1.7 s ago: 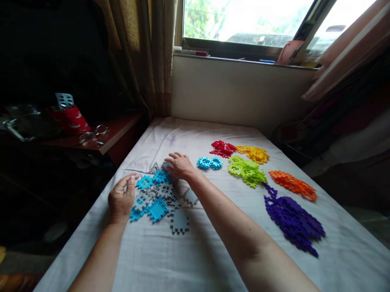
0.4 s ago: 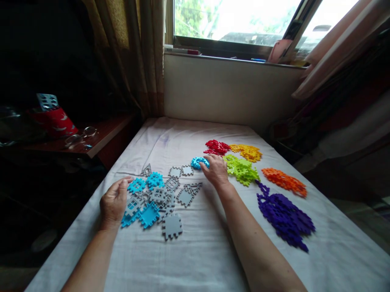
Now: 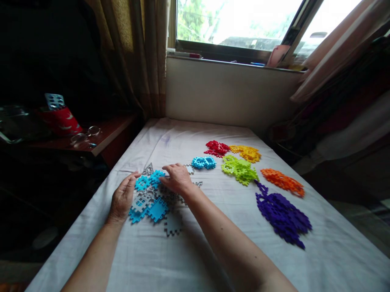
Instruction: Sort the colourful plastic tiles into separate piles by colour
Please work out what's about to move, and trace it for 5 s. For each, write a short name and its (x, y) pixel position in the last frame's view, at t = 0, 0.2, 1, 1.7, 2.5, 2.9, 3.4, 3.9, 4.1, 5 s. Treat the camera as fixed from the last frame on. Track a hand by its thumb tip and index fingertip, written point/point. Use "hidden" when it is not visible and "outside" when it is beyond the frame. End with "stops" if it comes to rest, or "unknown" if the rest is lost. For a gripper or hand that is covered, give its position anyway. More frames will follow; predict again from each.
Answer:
blue square tile with cut-outs: (142, 183) (142, 183) (142, 183) (142, 183) (142, 183) (142, 183) (145, 181) (165, 166) (199, 155) hidden
blue plastic tile: (158, 176) (154, 177) (195, 164) hidden hidden hidden hidden hidden hidden hidden
blue plastic tile: hidden hidden (158, 182) (155, 178) (208, 159) hidden hidden hidden hidden hidden
left hand: (134, 177)/(140, 175) (135, 178)/(141, 175) (133, 177)/(140, 177) (133, 177)/(140, 176) (133, 177)/(139, 176) (128, 176)/(135, 175) (121, 172)/(131, 173) (121, 172)/(133, 173) (122, 172)/(134, 173) (126, 174)/(137, 174)
right hand: (161, 179)/(162, 171) (152, 182)/(155, 175) (189, 165)/(189, 161) (153, 182)/(156, 172) (211, 156)/(211, 155) (204, 161)/(205, 156) (148, 184)/(152, 178) (171, 165)/(171, 164) (201, 154)/(201, 153) (162, 220)/(167, 206)

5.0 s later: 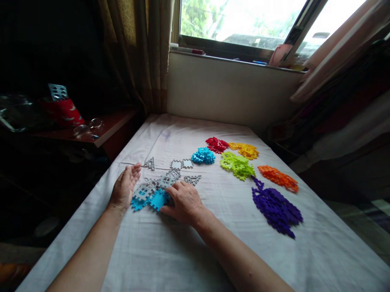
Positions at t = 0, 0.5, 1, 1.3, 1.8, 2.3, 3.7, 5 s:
solid blue square tile: (159, 200) (177, 171) (183, 170) (209, 152) (208, 152) (208, 152) hidden hidden
left hand: (128, 165)/(138, 166) (147, 199)/(147, 183) (147, 193)/(147, 182) (144, 185)/(144, 176) (138, 179)/(140, 174) (136, 174)/(138, 172) (138, 174)/(138, 169) (182, 202)/(183, 189)
right hand: (161, 209)/(167, 197) (182, 174)/(183, 181) (182, 175)/(187, 179) (206, 156)/(210, 156) (208, 157)/(212, 149) (137, 214)/(138, 199) (168, 168)/(169, 162) (198, 187)/(197, 183)

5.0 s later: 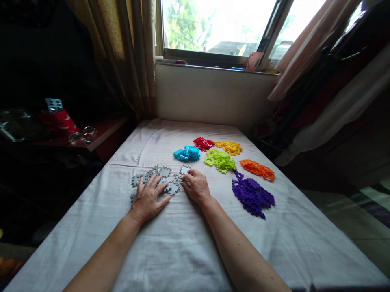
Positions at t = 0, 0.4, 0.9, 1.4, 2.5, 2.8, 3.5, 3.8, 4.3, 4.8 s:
left hand: (167, 196)/(168, 184) (165, 192)/(165, 184) (163, 191)/(166, 184) (162, 191)/(164, 179) (167, 197)/(168, 190) (168, 198)/(170, 193) (154, 197)/(151, 194) (153, 209)/(153, 195) (169, 206)/(168, 192) (168, 198)/(170, 184)
right hand: (183, 183)/(182, 179) (201, 172)/(199, 174) (191, 175)/(193, 165) (202, 175)/(205, 168) (206, 176)/(206, 172) (204, 176)/(204, 172) (192, 181)/(195, 180) (197, 180)/(199, 177) (187, 185)/(186, 183) (207, 174)/(206, 172)

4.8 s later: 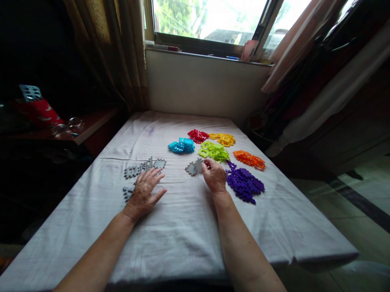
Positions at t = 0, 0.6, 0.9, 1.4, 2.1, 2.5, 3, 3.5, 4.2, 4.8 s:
grey square tile with cut-outs: (152, 176) (152, 176) (152, 176) (153, 176) (183, 171) hidden hidden hidden hidden hidden
left hand: (163, 190)/(164, 176) (160, 187)/(163, 178) (142, 180)/(144, 172) (153, 184)/(150, 174) (178, 178)/(180, 160) (172, 169)/(171, 159) (173, 157)/(172, 161) (179, 159)/(179, 158) (181, 159)/(182, 153) (148, 165)/(145, 160)
right hand: (202, 165)/(200, 163) (194, 170)/(194, 169) (188, 176)/(190, 175) (193, 172)/(194, 169) (205, 164)/(202, 166) (209, 163)/(205, 164) stops

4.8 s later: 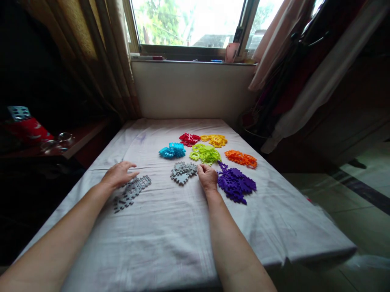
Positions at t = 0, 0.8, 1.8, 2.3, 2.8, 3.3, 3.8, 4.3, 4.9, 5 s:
left hand: (137, 173)/(136, 168) (165, 171)/(163, 163) (131, 179)/(132, 175) (144, 160)/(142, 162) (171, 166)/(170, 166) (145, 186)/(138, 180) (161, 174)/(160, 166) (153, 177)/(150, 173) (164, 182)/(162, 171) (175, 178)/(172, 168)

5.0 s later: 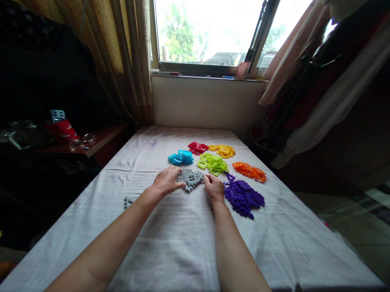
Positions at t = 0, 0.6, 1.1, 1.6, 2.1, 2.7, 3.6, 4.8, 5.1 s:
pile of purple tiles: (244, 196) (244, 196) (244, 196) (244, 196) (227, 194) (178, 174) stops
pile of orange tiles: (249, 172) (249, 172) (249, 172) (249, 172) (249, 172) (249, 172) (214, 164) (214, 167) (214, 167)
pile of yellow tiles: (223, 151) (223, 151) (223, 151) (223, 151) (223, 151) (223, 151) (223, 151) (224, 153) (207, 150)
pile of lime green tiles: (212, 164) (212, 164) (212, 164) (212, 164) (212, 164) (212, 164) (203, 161) (203, 166) (203, 166)
pile of grey tiles: hidden (187, 180) (187, 180) (187, 180) (187, 180) (156, 176) stops
left hand: (183, 185)/(181, 174) (139, 206)/(136, 193) (169, 185)/(167, 180) (161, 175)/(161, 175) (141, 178)/(142, 176) (139, 177)/(141, 176) (140, 176)/(142, 175) (138, 181)/(137, 176) (138, 181)/(136, 176)
right hand: (205, 176)/(202, 178) (205, 176)/(202, 178) (205, 177)/(202, 178) (231, 175)/(228, 174) (227, 178)/(227, 177) (178, 164)/(180, 159) (218, 166)/(225, 161) (229, 146)/(231, 146) (210, 147)/(208, 148)

